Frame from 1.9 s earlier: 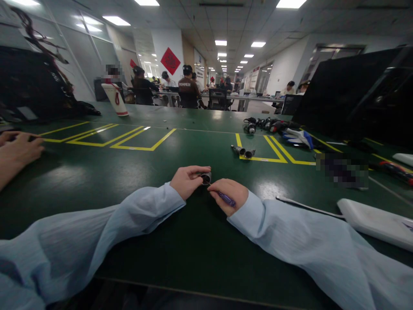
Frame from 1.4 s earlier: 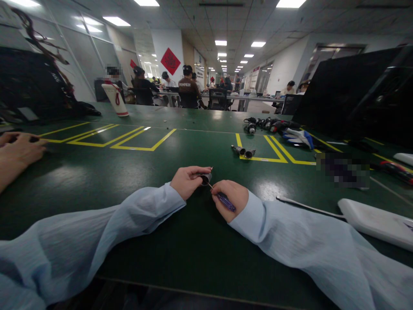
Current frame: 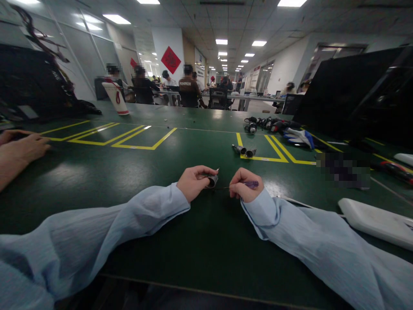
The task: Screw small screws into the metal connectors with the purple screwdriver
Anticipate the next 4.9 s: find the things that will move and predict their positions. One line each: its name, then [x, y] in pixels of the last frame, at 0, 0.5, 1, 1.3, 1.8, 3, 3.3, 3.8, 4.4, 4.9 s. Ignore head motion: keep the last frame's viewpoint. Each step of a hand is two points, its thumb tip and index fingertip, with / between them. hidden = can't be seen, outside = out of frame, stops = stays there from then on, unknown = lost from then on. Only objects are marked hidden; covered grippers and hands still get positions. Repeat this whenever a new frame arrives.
metal connector: [212, 180] [212, 180] [203, 165] [206, 170] [207, 179] [186, 146] [196, 140] [202, 150] [203, 153] [206, 155]
purple screwdriver: [241, 185] [238, 180] [236, 182] [242, 179] [233, 193] [232, 161] [221, 151] [223, 153] [222, 157] [221, 159]
small screw: [214, 192] [218, 196] [209, 191] [212, 171] hidden hidden hidden hidden hidden hidden
left hand: [215, 183]/[218, 175] [214, 183]/[218, 174] [203, 170]/[206, 159] [208, 174]/[209, 162] [211, 177]/[211, 171] [191, 150]/[188, 141] [202, 144]/[197, 139] [211, 157]/[204, 152] [211, 156]/[206, 156] [209, 157]/[207, 157]
right hand: [232, 186]/[234, 187] [231, 181]/[233, 185] [231, 181]/[235, 181] [233, 179]/[237, 180] [225, 192]/[222, 195] [223, 160]/[225, 161] [218, 143]/[219, 148] [221, 145]/[220, 151] [218, 150]/[218, 154] [214, 156]/[213, 160]

